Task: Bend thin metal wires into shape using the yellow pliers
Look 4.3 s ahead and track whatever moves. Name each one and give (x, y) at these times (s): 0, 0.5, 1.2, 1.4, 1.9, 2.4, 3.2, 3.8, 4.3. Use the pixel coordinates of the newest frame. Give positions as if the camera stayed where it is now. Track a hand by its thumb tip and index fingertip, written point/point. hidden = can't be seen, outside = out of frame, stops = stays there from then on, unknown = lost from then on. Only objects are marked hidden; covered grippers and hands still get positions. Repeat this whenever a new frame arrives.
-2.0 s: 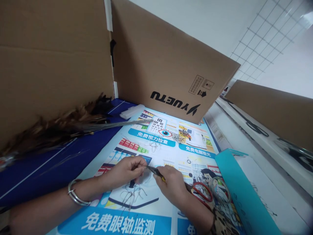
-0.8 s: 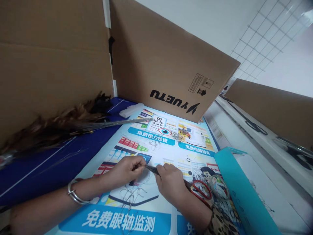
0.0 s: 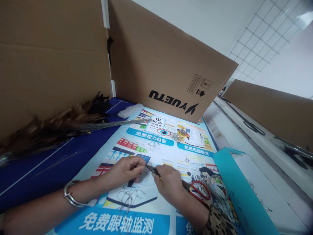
thin curved metal wire: (145, 166) (145, 166) (144, 166) (144, 166) (145, 163) (143, 169) (145, 170) (148, 182) (145, 169)
left hand: (142, 167)/(142, 172) (143, 166)/(142, 171) (142, 168)/(142, 172) (142, 169)/(142, 172) (143, 158)/(140, 162) (145, 160)/(141, 165) (146, 163)/(142, 169) (148, 177)/(143, 180) (145, 170)/(140, 175)
right hand: (156, 175)/(156, 174) (155, 174)/(156, 175) (158, 174)/(158, 172) (157, 175)/(157, 173) (153, 170)/(157, 169) (143, 180)/(153, 174) (146, 182)/(155, 172) (151, 177)/(156, 168) (155, 176)/(161, 180)

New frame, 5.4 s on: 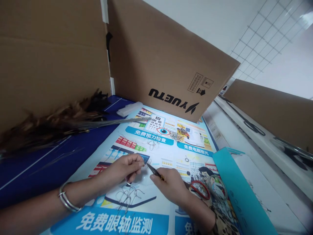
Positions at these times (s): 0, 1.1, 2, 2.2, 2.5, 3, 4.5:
thin curved metal wire: (144, 165) (145, 169) (146, 167) (146, 167) (146, 167) (147, 172) (144, 175)
right hand: (153, 176)/(160, 183) (150, 172)/(153, 183) (150, 174)/(154, 184) (149, 175)/(152, 185) (149, 176)/(149, 186) (150, 177)/(153, 186) (152, 176)/(158, 186)

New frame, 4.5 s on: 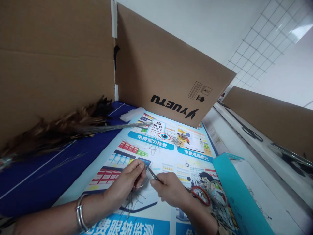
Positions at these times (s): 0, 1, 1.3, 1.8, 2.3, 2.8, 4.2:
thin curved metal wire: (146, 180) (147, 181) (147, 182) (147, 182) (147, 180) (147, 171) (146, 170)
left hand: (145, 161)/(144, 174) (148, 163)/(147, 173) (150, 165)/(146, 175) (150, 164)/(147, 174) (150, 163)/(147, 172) (149, 167)/(145, 169) (149, 166)/(143, 178)

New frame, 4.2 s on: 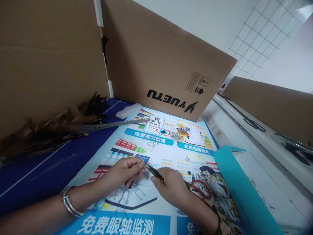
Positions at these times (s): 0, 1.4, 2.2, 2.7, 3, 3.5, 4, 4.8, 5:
left hand: (146, 163)/(141, 174) (147, 166)/(142, 176) (145, 167)/(141, 177) (143, 168)/(139, 175) (144, 168)/(139, 177) (144, 169)/(140, 176) (144, 167)/(140, 176) (142, 162)/(143, 165) (144, 163)/(139, 169)
right hand: (154, 178)/(159, 181) (153, 178)/(158, 179) (153, 179)/(157, 181) (151, 182)/(156, 185) (152, 182)/(156, 187) (152, 182)/(157, 184) stops

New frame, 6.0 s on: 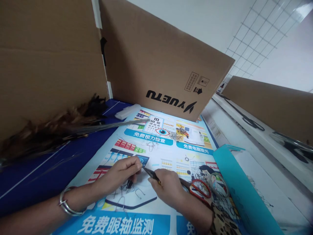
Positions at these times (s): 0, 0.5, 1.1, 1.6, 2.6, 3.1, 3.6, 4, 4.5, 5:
yellow-handled pliers: (153, 174) (154, 174) (154, 174) (152, 176) (152, 175) (152, 176) (153, 176) (155, 187) (150, 192) (151, 190)
thin curved metal wire: (141, 166) (143, 165) (143, 166) (141, 169) (142, 168) (142, 168) (142, 167) (137, 157) stops
left hand: (145, 163)/(138, 172) (143, 164)/(141, 172) (142, 161)/(142, 168) (143, 162)/(141, 169) (143, 162)/(141, 169) (143, 162)/(140, 170) (142, 162)/(140, 170) (135, 151)/(137, 158) (137, 152)/(138, 160) (139, 154)/(139, 161)
right hand: (150, 179)/(155, 181) (151, 178)/(156, 182) (151, 179)/(158, 185) (150, 182)/(156, 186) (150, 180)/(156, 185) (150, 180)/(156, 186) (150, 180)/(155, 186) (154, 192)/(159, 189) (158, 194)/(157, 195) (160, 195)/(158, 195)

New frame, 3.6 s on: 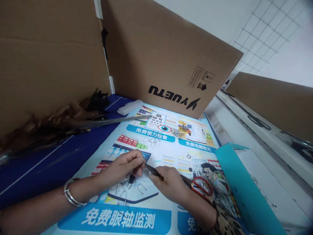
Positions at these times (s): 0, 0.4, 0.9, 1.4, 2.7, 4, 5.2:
yellow-handled pliers: (155, 172) (157, 183) (152, 188) (153, 185) (156, 167) (160, 164) (157, 165)
thin curved metal wire: (144, 163) (139, 153) (141, 154) (142, 153) (145, 159) (145, 155) (145, 156)
small U-shaped wire piece: (141, 188) (141, 188) (141, 188) (141, 188) (147, 166) hidden hidden
left hand: (145, 158)/(142, 166) (138, 147)/(139, 154) (139, 148)/(140, 156) (142, 150)/(141, 157) (144, 156)/(141, 165) (143, 151)/(141, 158) (145, 153)/(142, 160)
right hand: (152, 176)/(157, 182) (156, 188)/(161, 185) (160, 190)/(159, 191) (161, 191)/(159, 191) (156, 168)/(159, 170) (157, 165)/(159, 170) (154, 167)/(156, 171)

